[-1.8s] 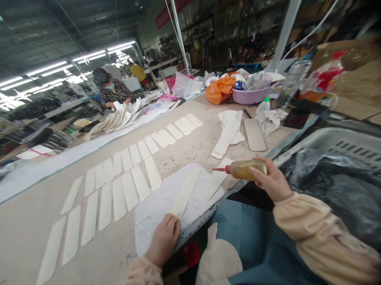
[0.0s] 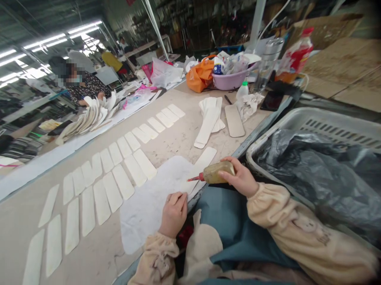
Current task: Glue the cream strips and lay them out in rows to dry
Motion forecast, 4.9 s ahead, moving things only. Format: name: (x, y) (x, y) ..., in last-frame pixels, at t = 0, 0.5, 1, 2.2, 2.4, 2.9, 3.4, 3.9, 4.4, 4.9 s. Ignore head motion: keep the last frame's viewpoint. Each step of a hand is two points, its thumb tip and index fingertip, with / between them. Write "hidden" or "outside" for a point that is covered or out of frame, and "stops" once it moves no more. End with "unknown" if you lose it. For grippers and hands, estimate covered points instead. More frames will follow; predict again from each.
glue bottle with red nozzle: (217, 173) (209, 170) (230, 150) (215, 172) (227, 160) (228, 156) (227, 156) (231, 144) (243, 150) (233, 153)
right hand: (220, 173)/(222, 162) (209, 171)/(212, 160) (232, 149)/(238, 141) (216, 171)/(218, 162) (227, 158)/(232, 150) (230, 156)/(234, 147) (226, 156)/(230, 147) (232, 143)/(238, 136) (244, 150)/(250, 143) (235, 153)/(241, 145)

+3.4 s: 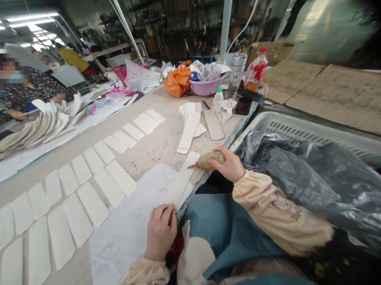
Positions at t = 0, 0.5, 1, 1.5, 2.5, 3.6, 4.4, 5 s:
glue bottle with red nozzle: (210, 161) (213, 148) (225, 154) (216, 157) (229, 155) (228, 155) (231, 151) (231, 151)
cream strip: (182, 179) (182, 179) (183, 179) (183, 179) (109, 140) (128, 163) (133, 166) (133, 166)
cream strip: hidden hidden hidden hidden (192, 129) (192, 129) (197, 125) (201, 129)
left hand: (173, 213)/(174, 206) (173, 212)/(174, 206) (172, 210)/(173, 206) (173, 209)/(175, 209) (64, 130)/(62, 137) (150, 169)/(149, 170) (186, 147)/(184, 148) (179, 148)/(178, 150)
right hand: (210, 161)/(213, 151) (214, 148)/(218, 140) (225, 154)/(230, 146) (218, 157)/(222, 149) (236, 152)/(234, 151) (237, 150)/(234, 151) (240, 147)/(235, 148) (240, 148)/(236, 149)

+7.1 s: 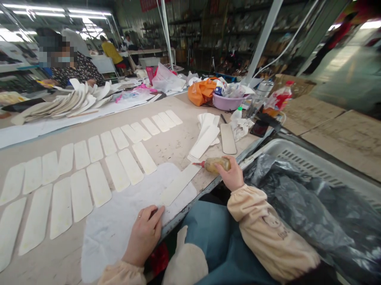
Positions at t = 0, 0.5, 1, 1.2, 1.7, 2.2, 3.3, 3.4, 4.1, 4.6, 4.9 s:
glue bottle with red nozzle: (217, 165) (220, 163) (196, 183) (191, 187) (198, 189) (224, 169) (225, 164) (222, 163) (228, 170) (240, 166) (243, 165)
cream strip: (179, 184) (181, 182) (177, 186) (176, 185) (179, 186) (180, 184) (183, 183) (182, 183) (183, 182) (165, 151) (154, 133)
left hand: (158, 217)/(164, 209) (160, 216)/(166, 205) (159, 217)/(166, 207) (159, 217)/(166, 208) (160, 217)/(166, 208) (160, 217)/(166, 209) (163, 217)/(167, 209) (164, 217)/(167, 209) (165, 209)/(165, 214) unknown
right hand: (217, 164)/(223, 158) (220, 163)/(227, 156) (197, 183)/(200, 173) (190, 187)/(194, 176) (198, 189)/(201, 178) (225, 168)/(231, 161) (225, 163)/(231, 157) (223, 163)/(229, 156) (229, 169)/(234, 163) (247, 164)/(245, 163) (252, 164)/(249, 162)

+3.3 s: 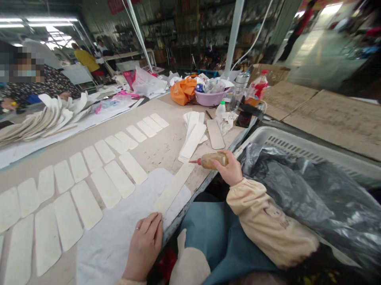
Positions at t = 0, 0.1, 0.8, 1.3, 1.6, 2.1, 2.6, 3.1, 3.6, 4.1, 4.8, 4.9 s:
glue bottle with red nozzle: (213, 161) (211, 160) (217, 166) (227, 161) (231, 159) (231, 159) (231, 159) (232, 158) (232, 157) (231, 159) (192, 187) (189, 189)
cream strip: (174, 188) (173, 188) (174, 186) (150, 159) (135, 142) (153, 163) (145, 160) stops
cream strip: (193, 140) (193, 140) (193, 140) (193, 140) (193, 140) (193, 140) (193, 140) (193, 140) (195, 136) (193, 147) (180, 184) (178, 185)
left hand: (160, 226)/(163, 217) (160, 226)/(162, 217) (160, 218)/(161, 222) unknown
right hand: (213, 160)/(218, 152) (211, 160)/(216, 152) (218, 166)/(222, 159) (233, 158)/(233, 156) (238, 156)/(236, 155) (238, 156)/(236, 155) (238, 156)/(235, 155) (240, 154)/(236, 154) (240, 154)/(236, 154) (239, 155)/(235, 154) (193, 189)/(196, 176) (190, 191)/(193, 177)

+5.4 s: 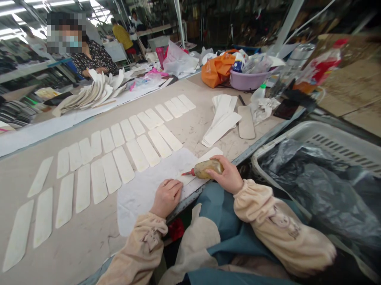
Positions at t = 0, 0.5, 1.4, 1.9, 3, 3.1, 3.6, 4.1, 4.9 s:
glue bottle with red nozzle: (208, 169) (234, 157) (207, 168) (216, 170) (219, 166) (228, 161) (246, 149) (252, 156) (270, 152)
cream strip: (198, 166) (199, 167) (196, 166) (197, 167) (200, 166) (200, 166) (201, 166) (201, 165) (195, 157)
left hand: (180, 189)/(185, 185) (180, 188)/(184, 185) (181, 189)/(185, 187) (181, 189)/(184, 187) (181, 187)/(183, 185) (182, 187)/(183, 185) (182, 187)/(184, 185) (183, 186)/(185, 185) (173, 159)/(173, 162)
right hand: (208, 170)/(212, 160) (235, 156)/(240, 149) (207, 168)/(211, 158) (216, 169)/(220, 159) (220, 167)/(224, 157) (228, 162)/(233, 154) (247, 150)/(254, 143) (252, 154)/(259, 148) (282, 151)/(278, 150)

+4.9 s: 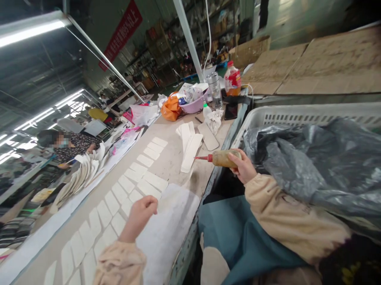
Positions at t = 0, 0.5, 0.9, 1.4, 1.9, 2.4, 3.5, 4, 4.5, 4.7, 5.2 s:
glue bottle with red nozzle: (226, 158) (228, 157) (227, 157) (225, 158) (225, 156) (225, 158) (192, 199) (186, 201) (199, 178) (202, 172) (198, 183)
cream strip: (176, 192) (143, 160) (169, 165) (161, 171) stops
cream strip: (191, 152) (191, 152) (191, 152) (191, 152) (191, 152) (191, 151) (182, 198) (182, 195) (183, 199) stops
left hand: (156, 206)/(158, 208) (119, 159)/(116, 162) (174, 175)/(172, 176) (175, 175)/(175, 175) (183, 167)/(181, 166) (187, 168)/(187, 171) (180, 237)/(181, 227) stops
right hand: (230, 155)/(232, 153) (231, 152)/(232, 151) (231, 153)/(231, 152) (229, 153)/(230, 153) (230, 152)/(230, 152) (230, 153)/(230, 152) (193, 199)/(193, 187) (186, 202)/(185, 191) (198, 179)/(199, 169) (202, 171)/(204, 163) (198, 182)/(199, 172)

